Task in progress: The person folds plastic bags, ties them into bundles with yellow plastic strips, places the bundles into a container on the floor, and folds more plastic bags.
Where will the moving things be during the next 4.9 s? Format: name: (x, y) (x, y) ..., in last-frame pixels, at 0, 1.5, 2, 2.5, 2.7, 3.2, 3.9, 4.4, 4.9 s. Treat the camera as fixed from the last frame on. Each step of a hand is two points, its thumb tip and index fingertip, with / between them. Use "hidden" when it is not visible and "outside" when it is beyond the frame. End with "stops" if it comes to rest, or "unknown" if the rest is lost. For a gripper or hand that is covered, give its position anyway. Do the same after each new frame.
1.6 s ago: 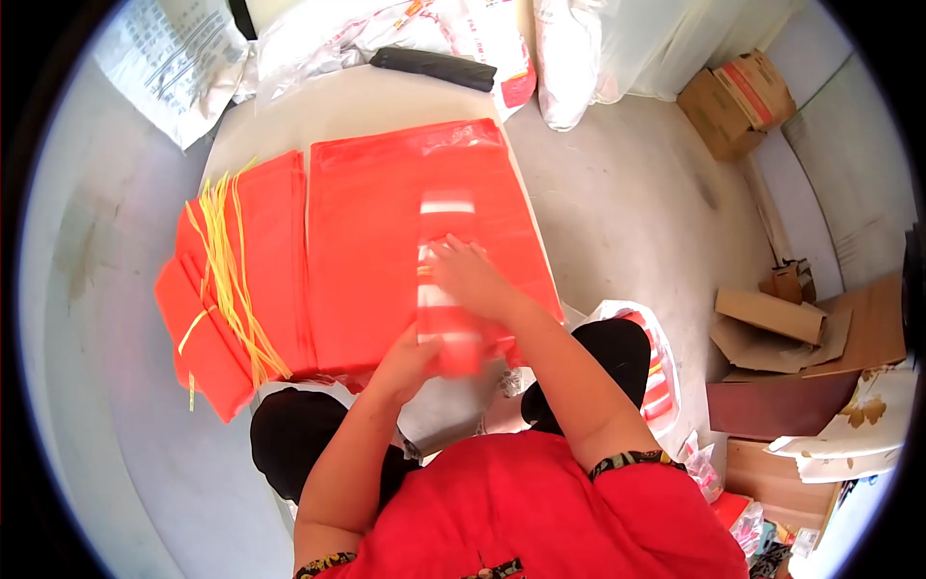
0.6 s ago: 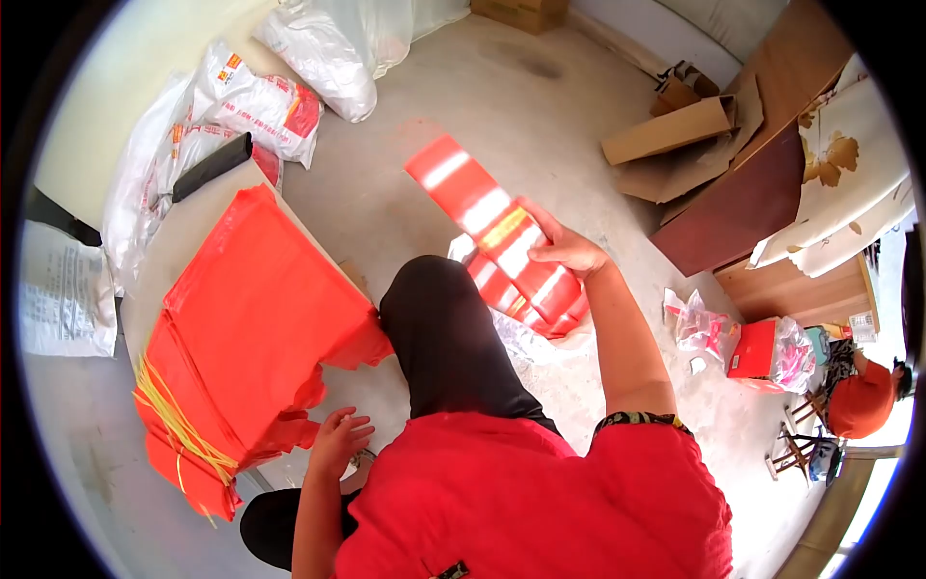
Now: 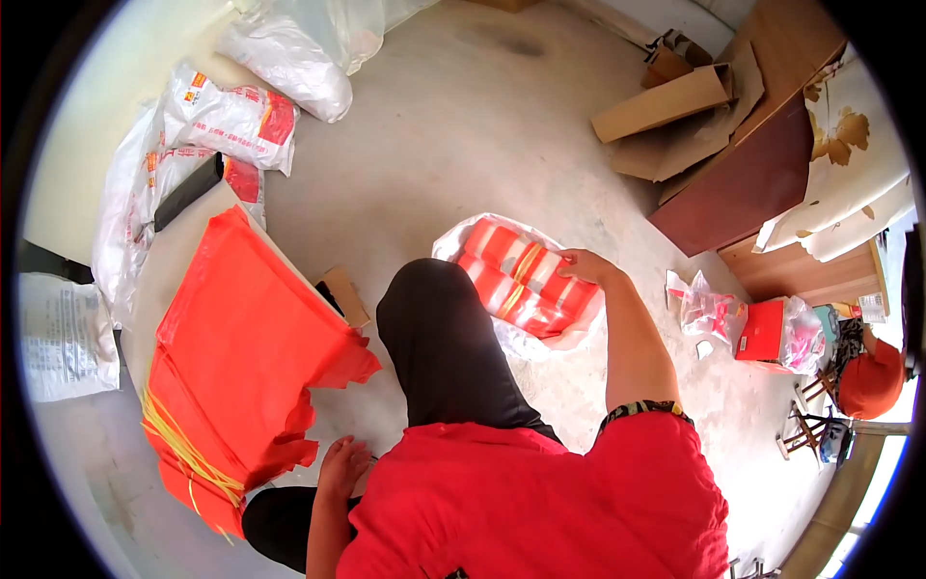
plain red bag bundle with yellow tie: (194, 489) (194, 489) (194, 489) (195, 496) (194, 496) (184, 498) (185, 510) (210, 504) (223, 499)
left hand: (347, 442)/(351, 437) (316, 514)/(303, 518) (315, 498)/(311, 493) (233, 523)/(237, 513) (230, 525)/(236, 515) (213, 533)/(219, 526) (211, 532)/(211, 523) (248, 524)/(248, 516) (258, 519)/(262, 504)
right hand: (558, 276)/(553, 258) (392, 331)/(378, 305) (377, 325)/(365, 304) (377, 324)/(373, 308) (381, 326)/(377, 313) (386, 326)/(384, 315) (338, 363)/(334, 355) (282, 446)/(283, 427) (242, 498)/(239, 480)

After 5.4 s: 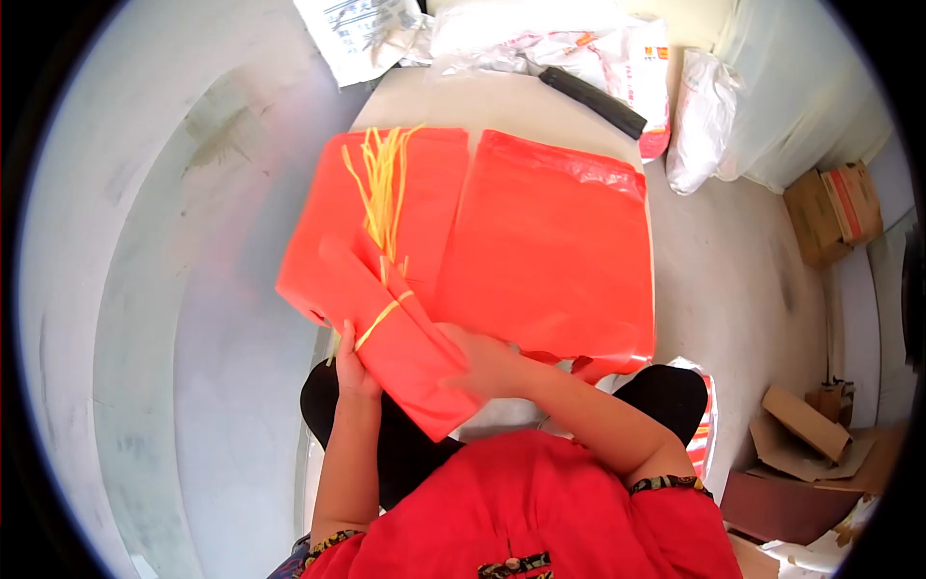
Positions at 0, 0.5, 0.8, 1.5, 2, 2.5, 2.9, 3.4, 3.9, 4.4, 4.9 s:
plain red bag bundle with yellow tie: (388, 321) (533, 338) (706, 373) (679, 435) stops
right hand: (446, 387)/(441, 329) (556, 369)/(569, 307) (733, 401)/(726, 345) (688, 448)/(698, 423) (681, 449)/(690, 439) (641, 470)/(662, 452) (645, 467)/(645, 465) (705, 483)/(712, 483) (680, 476)/(689, 472) (690, 460)/(691, 457) (712, 501)/(706, 495)

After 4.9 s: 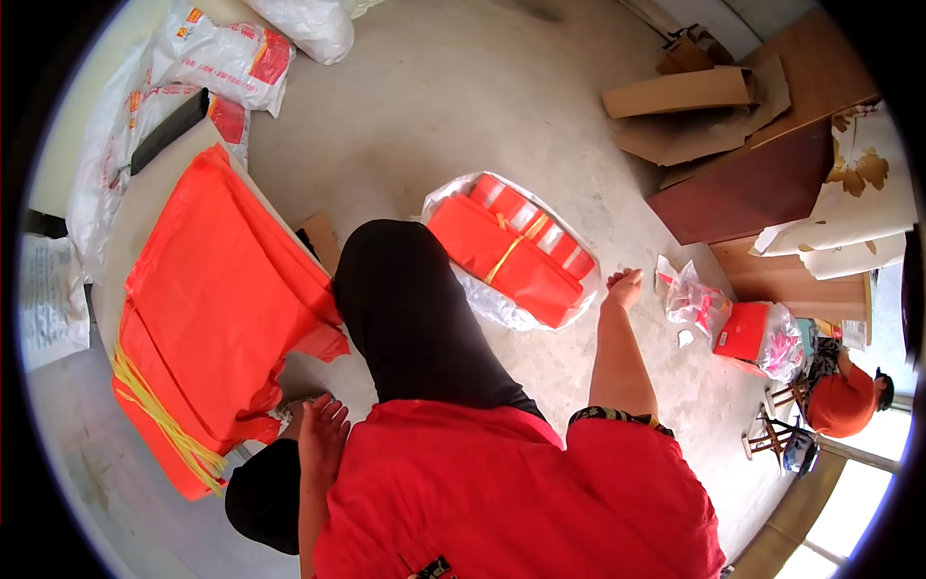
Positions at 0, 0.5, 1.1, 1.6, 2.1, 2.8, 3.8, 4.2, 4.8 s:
left hand: (303, 402)/(328, 396) (302, 405)/(325, 398) (305, 411)/(326, 405) (303, 412)/(324, 405) (305, 408)/(326, 401) (301, 416)/(321, 408) (215, 439)/(196, 433) (203, 451)/(193, 450) (198, 452)/(174, 443)
right hand: (636, 268)/(623, 269) (580, 305)/(581, 296) (557, 326)/(561, 317) (563, 322)/(566, 317) (542, 326)/(552, 315) (520, 323)/(525, 320) (427, 226)/(426, 207) (325, 297)/(314, 279) (219, 342)/(199, 314)

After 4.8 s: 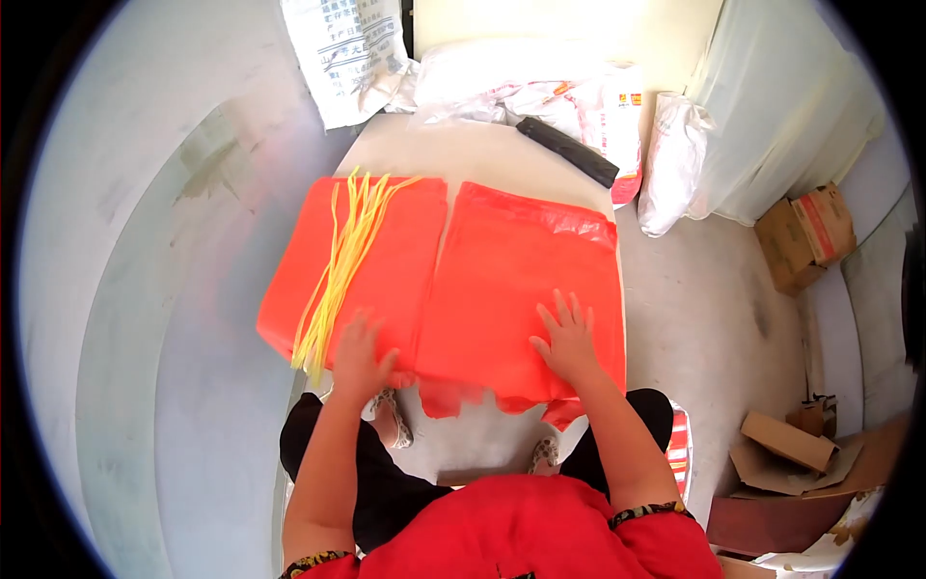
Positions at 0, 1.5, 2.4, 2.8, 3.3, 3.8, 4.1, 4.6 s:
left hand: (391, 352)/(382, 318) (460, 340)/(476, 309) (462, 337)/(467, 309) (485, 389)/(510, 350) (485, 374)/(511, 349) (485, 377)/(512, 349) (488, 382)/(515, 346) (491, 382)/(521, 345)
right hand: (535, 340)/(543, 307) (528, 340)/(534, 305) (546, 384)/(546, 347) (550, 396)/(545, 354) (554, 378)/(544, 353) (554, 384)/(543, 352) (552, 384)/(546, 351) (544, 388)/(546, 352)

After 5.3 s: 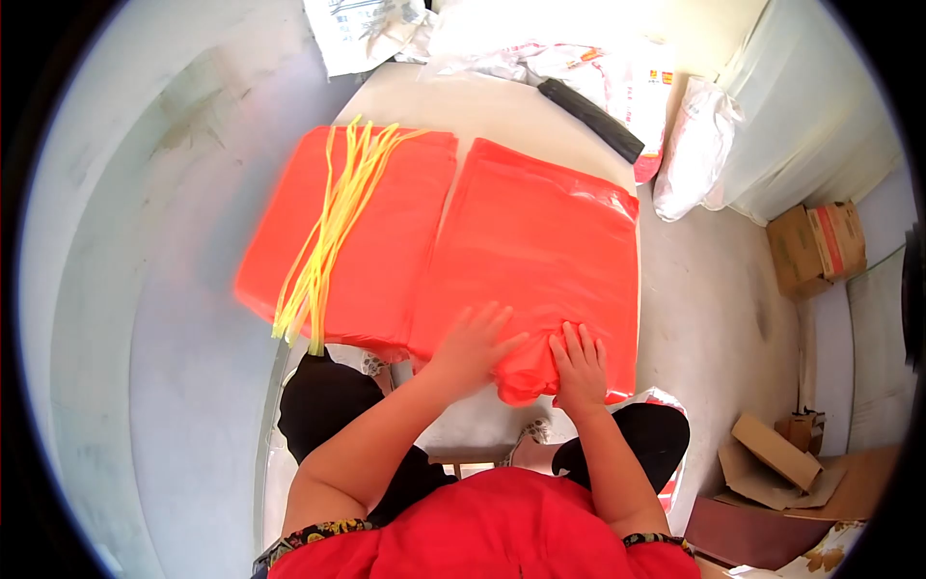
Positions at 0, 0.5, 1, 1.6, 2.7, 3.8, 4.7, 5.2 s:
left hand: (493, 371)/(524, 333) (464, 386)/(472, 320) (398, 330)/(382, 288) (406, 322)/(394, 283) (408, 311)/(391, 272) (415, 301)/(404, 263) (510, 394)/(544, 343) (488, 369)/(538, 345)
right hand: (559, 371)/(554, 338) (552, 375)/(553, 339) (554, 391)/(552, 337) (550, 374)/(553, 338) (552, 392)/(552, 338) (550, 378)/(555, 340) (558, 371)/(557, 340) (564, 367)/(562, 343)

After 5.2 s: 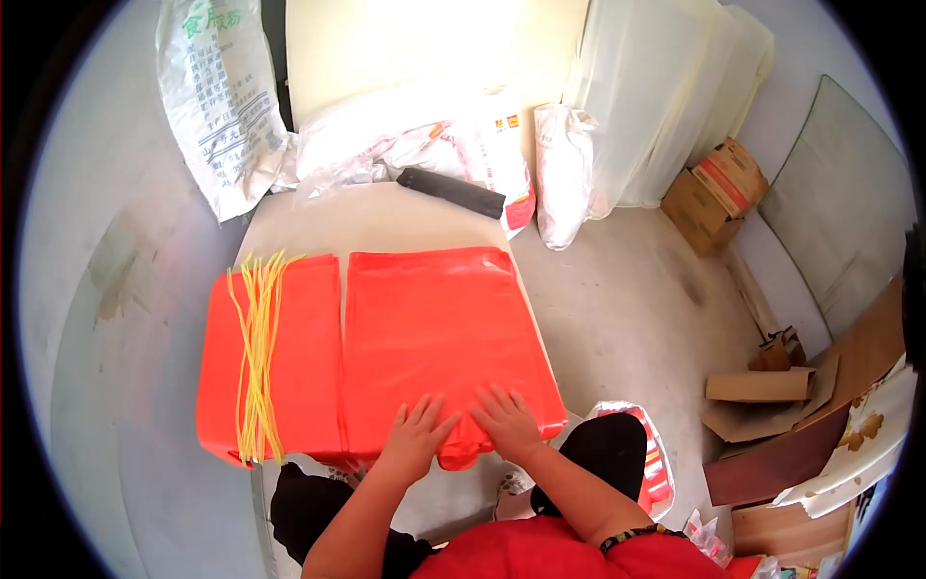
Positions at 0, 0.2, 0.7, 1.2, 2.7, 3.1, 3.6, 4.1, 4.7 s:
left hand: (423, 449)/(455, 414) (421, 452)/(456, 413) (427, 461)/(454, 417) (419, 457)/(425, 418) (349, 451)/(350, 412) (413, 463)/(424, 431) (431, 453)/(448, 434) (438, 453)/(442, 432) (375, 409)/(368, 391)
right hand: (487, 423)/(475, 404) (487, 424)/(474, 403) (488, 423)/(474, 403) (488, 423)/(473, 403) (487, 429)/(469, 403) (487, 440)/(469, 405) (482, 461)/(460, 433) (473, 447)/(455, 426) (463, 413)/(455, 411)

